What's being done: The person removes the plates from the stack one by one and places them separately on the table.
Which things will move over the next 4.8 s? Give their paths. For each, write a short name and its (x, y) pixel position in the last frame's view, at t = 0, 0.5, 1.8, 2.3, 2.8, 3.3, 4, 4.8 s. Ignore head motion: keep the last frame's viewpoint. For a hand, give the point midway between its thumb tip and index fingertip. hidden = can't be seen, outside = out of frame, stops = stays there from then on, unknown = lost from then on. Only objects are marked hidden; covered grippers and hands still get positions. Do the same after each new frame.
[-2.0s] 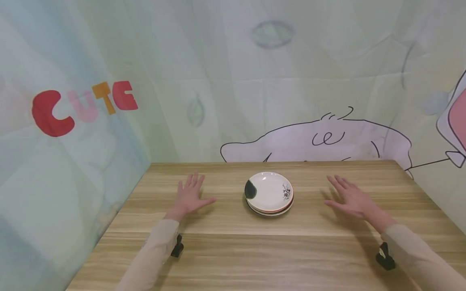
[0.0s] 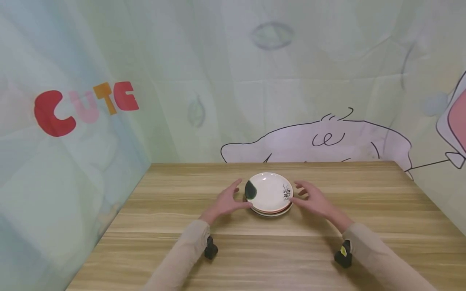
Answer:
white plate with dark green patch: (269, 192) (269, 191) (271, 193) (275, 193) (277, 194) (278, 193) (281, 189) (292, 183)
right hand: (282, 189) (277, 189) (279, 187) (283, 186) (286, 186) (287, 186) (291, 183) (302, 179)

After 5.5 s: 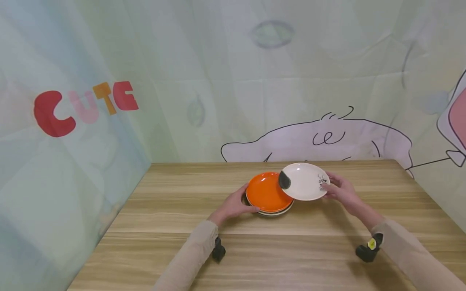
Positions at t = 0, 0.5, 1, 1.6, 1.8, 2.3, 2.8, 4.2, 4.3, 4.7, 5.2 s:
white plate with dark green patch: (304, 181) (311, 181) (316, 180) (320, 182) (320, 184) (320, 186) stops
right hand: (314, 178) (321, 178) (325, 178) (328, 182) (329, 183) (329, 187) (328, 189) (331, 190) (332, 188) (328, 182) (315, 181)

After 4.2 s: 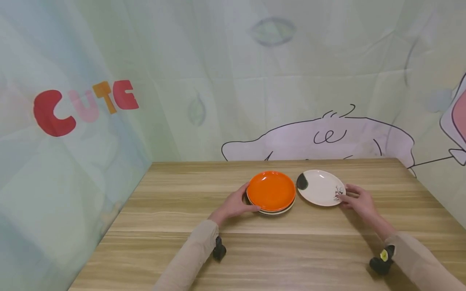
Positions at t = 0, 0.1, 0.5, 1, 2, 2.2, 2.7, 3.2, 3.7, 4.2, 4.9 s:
orange plate: (271, 191) (271, 191) (271, 191) (271, 191) (271, 191) (271, 191) (271, 191) (271, 191) (271, 190) (274, 191) (281, 192)
right hand: (332, 189) (333, 187) (329, 181) (317, 180) (291, 183) (288, 185) (281, 185) (282, 187) (283, 187) (286, 185) (293, 185)

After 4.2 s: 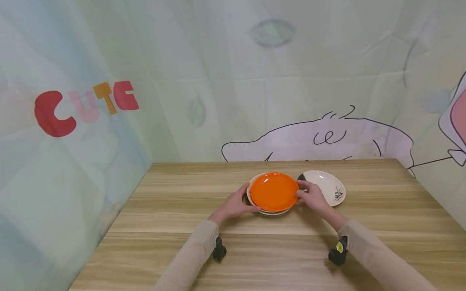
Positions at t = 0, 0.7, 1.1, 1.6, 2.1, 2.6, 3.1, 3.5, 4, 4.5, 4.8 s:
orange plate: (275, 192) (281, 192) (291, 189) (312, 184) (334, 185) (350, 183) (364, 183) (371, 185) (374, 186) stops
right hand: (287, 186) (293, 185) (303, 184) (324, 183) (347, 185) (363, 187) (377, 191) (384, 193) (387, 196) (385, 197) (384, 199)

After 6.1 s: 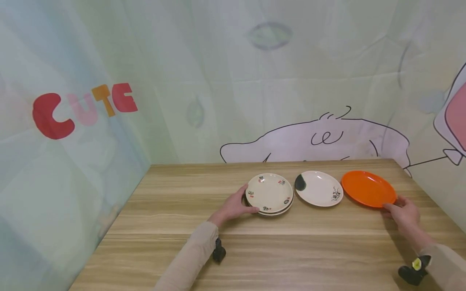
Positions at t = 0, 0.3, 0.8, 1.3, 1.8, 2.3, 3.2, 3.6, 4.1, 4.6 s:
right hand: (382, 200) (382, 197) (362, 189) (332, 186) (309, 186) (291, 188) (280, 190) (279, 189) (281, 188) (284, 188)

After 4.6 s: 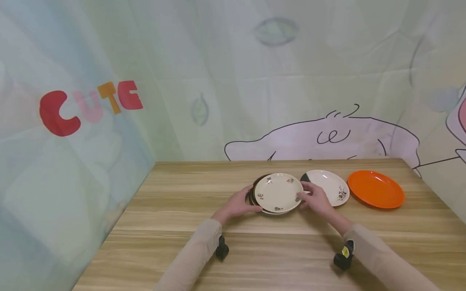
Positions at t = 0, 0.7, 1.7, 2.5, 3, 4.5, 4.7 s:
cream plate with flower pattern: (279, 192) (284, 195) (305, 199) (324, 206) (333, 214) (343, 235) (344, 235)
right hand: (289, 187) (294, 187) (317, 190) (336, 196) (344, 204) (352, 221) (351, 221)

